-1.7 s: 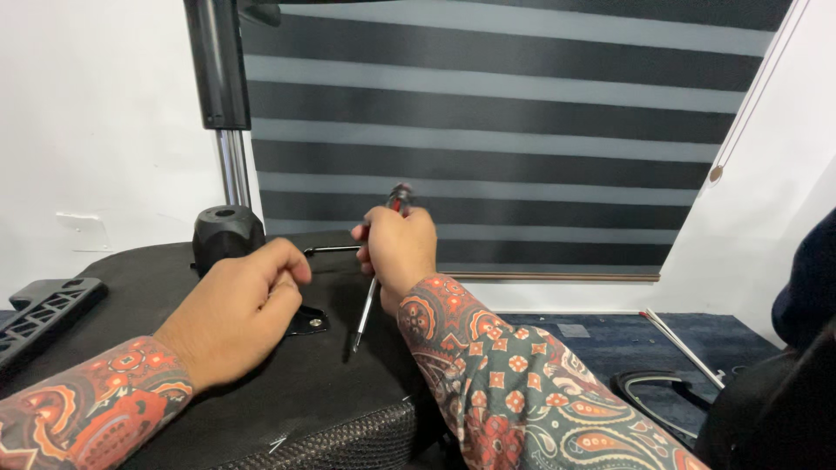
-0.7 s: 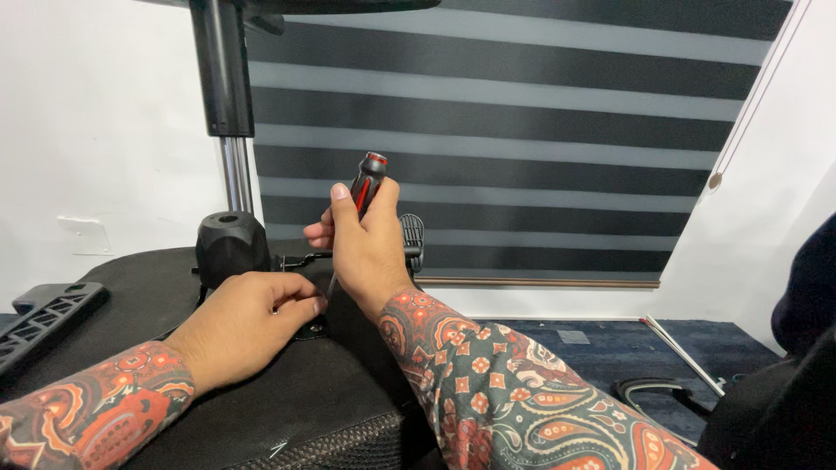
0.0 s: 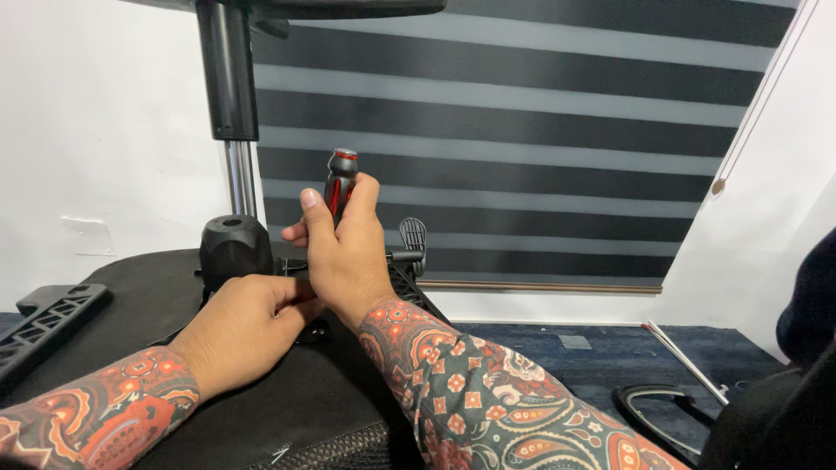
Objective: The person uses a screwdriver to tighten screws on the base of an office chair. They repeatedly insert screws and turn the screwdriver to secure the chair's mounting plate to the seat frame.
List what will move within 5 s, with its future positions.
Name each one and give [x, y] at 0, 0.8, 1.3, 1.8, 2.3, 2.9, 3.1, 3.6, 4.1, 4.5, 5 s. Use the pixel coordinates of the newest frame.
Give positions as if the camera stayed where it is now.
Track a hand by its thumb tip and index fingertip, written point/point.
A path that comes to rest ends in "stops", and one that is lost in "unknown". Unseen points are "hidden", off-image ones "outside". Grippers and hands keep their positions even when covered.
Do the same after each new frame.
red and black screwdriver: [333, 225] [315, 225] [314, 225] [328, 226] [374, 210] [331, 277] [332, 267] [332, 268] [348, 262] [345, 266] [351, 243]
small metal screw: hidden hidden hidden hidden hidden [284, 270] [288, 265] [297, 254] [306, 245] [303, 250] [316, 249]
left hand: [320, 306]/[320, 312] [323, 308]/[306, 327] [322, 309]/[322, 308] [322, 309]/[321, 313] [322, 296]/[313, 290] [257, 256]/[270, 239] [252, 251]/[273, 211] [265, 278]/[293, 186] [292, 262]/[291, 242] [290, 264]/[292, 253] [294, 261]/[289, 249]
right hand: [308, 192]/[331, 186] [302, 226]/[305, 234] [289, 234]/[308, 240] [301, 245]/[316, 247] [356, 201]/[363, 206] [291, 225]/[294, 259] [296, 213]/[296, 251] [279, 241]/[287, 258] [322, 233]/[308, 240] [302, 223]/[308, 243] [315, 214]/[314, 233]

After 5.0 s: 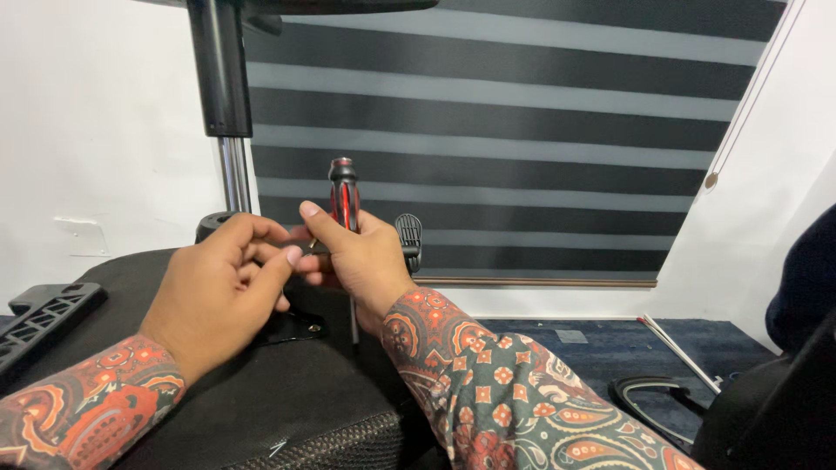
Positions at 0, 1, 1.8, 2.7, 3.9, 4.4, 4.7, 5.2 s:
red and black screwdriver: [347, 238] [333, 258] [309, 280] [312, 277] [307, 279] [308, 282] [310, 283] [330, 259]
small metal screw: [312, 244] [297, 261] [288, 307] [283, 308] [282, 311] [281, 302] [282, 302] [287, 272]
left hand: [290, 256]/[286, 244] [191, 197]/[201, 224] [213, 205]/[240, 234] stops
right hand: [311, 209]/[310, 229] [303, 254]/[306, 261] [289, 295]/[290, 298] [288, 311]/[311, 294] [283, 311]/[291, 303] [277, 322]/[296, 307] [279, 323]/[298, 308] [297, 268]/[317, 274]

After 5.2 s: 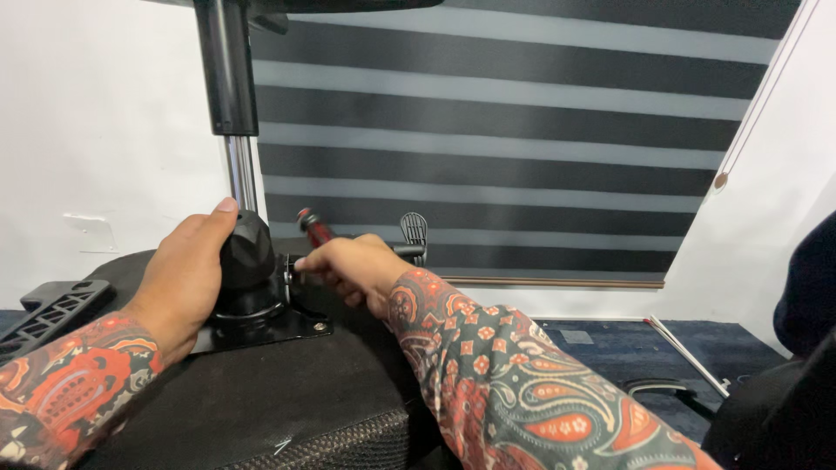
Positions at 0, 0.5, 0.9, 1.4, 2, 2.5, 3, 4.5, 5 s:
red and black screwdriver: [334, 257] [339, 250] [340, 245] [314, 232] [237, 264] [263, 227] [285, 212] [73, 244] [148, 229]
black office chair: [248, 300] [250, 300] [249, 299] [246, 299] [244, 301] [259, 283] [269, 273] [281, 272] [288, 268]
small metal screw: [293, 269] [305, 252] [311, 256] hidden hidden hidden hidden hidden hidden
left hand: [223, 205]/[248, 232] [226, 218]/[247, 235] [227, 216]/[249, 235] [182, 198]/[199, 238] [70, 315]/[93, 314] [85, 274]/[75, 303] [116, 238]/[123, 288] [164, 254]/[175, 263] [161, 252]/[176, 265]
right hand: [302, 265]/[322, 271] [305, 240]/[314, 249] [318, 245]/[317, 250] [267, 230]/[286, 245] [214, 270]/[195, 234] [239, 243]/[229, 214] [263, 233]/[258, 209] [70, 277]/[121, 281] [112, 266]/[146, 280]

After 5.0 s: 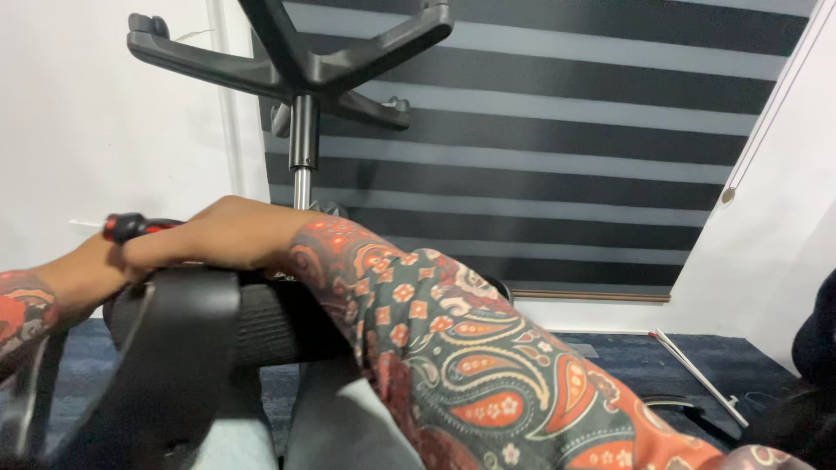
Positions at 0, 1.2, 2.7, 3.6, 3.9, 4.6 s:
red and black screwdriver: [170, 231] [248, 217] [248, 191] [248, 180] [247, 180] [261, 151]
black office chair: [300, 272] [314, 266] [255, 233] [259, 230] [250, 231] [184, 205]
left hand: [169, 252]/[183, 266] [161, 314]/[163, 266] [195, 279]/[170, 238] [94, 198]/[103, 232] [85, 212]/[86, 235] outside
right hand: [137, 268]/[165, 282] [209, 244]/[213, 268] [207, 244]/[268, 235] [211, 233]/[272, 229] [210, 231]/[269, 227] [210, 172]/[275, 186]

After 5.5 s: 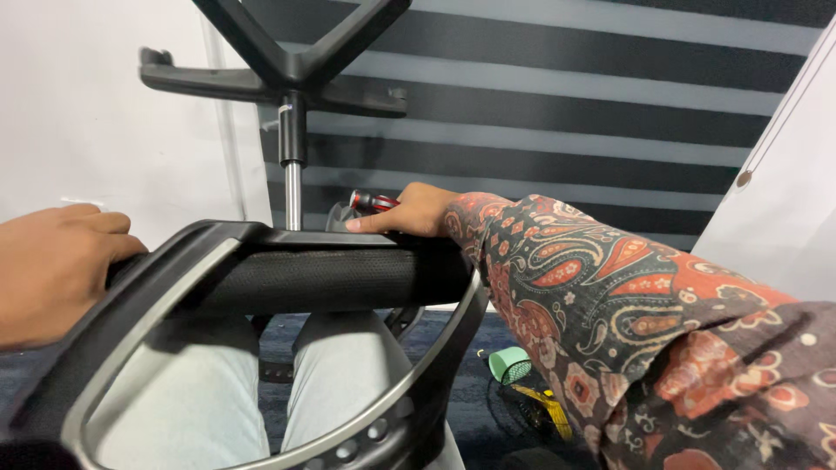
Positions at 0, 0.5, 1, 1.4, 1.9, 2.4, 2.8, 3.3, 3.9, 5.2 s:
red and black screwdriver: [395, 206] [401, 238] [380, 248] [383, 251] [393, 245] [380, 226] [380, 221] [374, 286] [396, 322] [397, 327]
black office chair: [295, 258] [398, 281] [393, 279] [388, 284] [383, 282] [388, 243] [381, 239] [377, 302] [367, 321] [361, 333]
left hand: [136, 297]/[140, 269] [301, 327]/[314, 296] [298, 328]/[319, 259] [246, 302]/[258, 255] [263, 335]/[307, 281] [306, 352]/[340, 293] [318, 198]/[310, 200] [329, 297]/[313, 295] [304, 332]/[290, 331] [328, 328]/[305, 336]
right hand: [354, 228]/[397, 238] [368, 268]/[408, 275] [348, 271]/[386, 287] [352, 270]/[387, 281] [364, 273]/[393, 287] [379, 246]/[399, 242] [378, 238]/[398, 246] [378, 304]/[400, 300] [386, 342]/[408, 329] [392, 347]/[404, 340]

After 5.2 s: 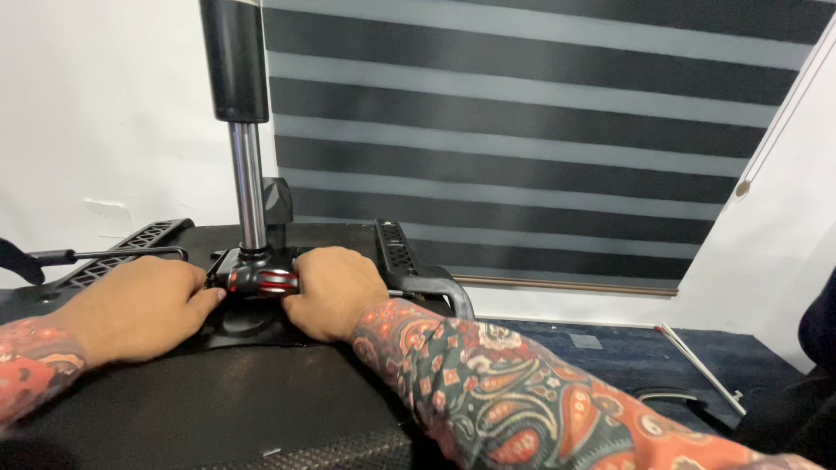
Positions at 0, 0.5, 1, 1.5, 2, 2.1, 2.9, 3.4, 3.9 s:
red and black screwdriver: [295, 281] [302, 287] [298, 287] [303, 287] [340, 221] [326, 228] [326, 227] [363, 213] [266, 232]
small metal screw: hidden hidden hidden hidden hidden hidden hidden [330, 213] [227, 251]
left hand: [218, 296]/[192, 311] [227, 297]/[203, 315] [222, 301]/[199, 322] [225, 302]/[196, 322] [223, 295]/[184, 314] [225, 297]/[189, 314] [228, 304]/[185, 322] [229, 287]/[186, 312] [208, 263]/[214, 248]
right hand: [292, 300]/[305, 293] [297, 300]/[309, 298] [297, 301]/[307, 297] [295, 303]/[305, 296] [317, 231]/[327, 236] [312, 240]/[327, 244] [319, 237]/[327, 249] [327, 199]/[337, 211] [237, 255]/[257, 265]

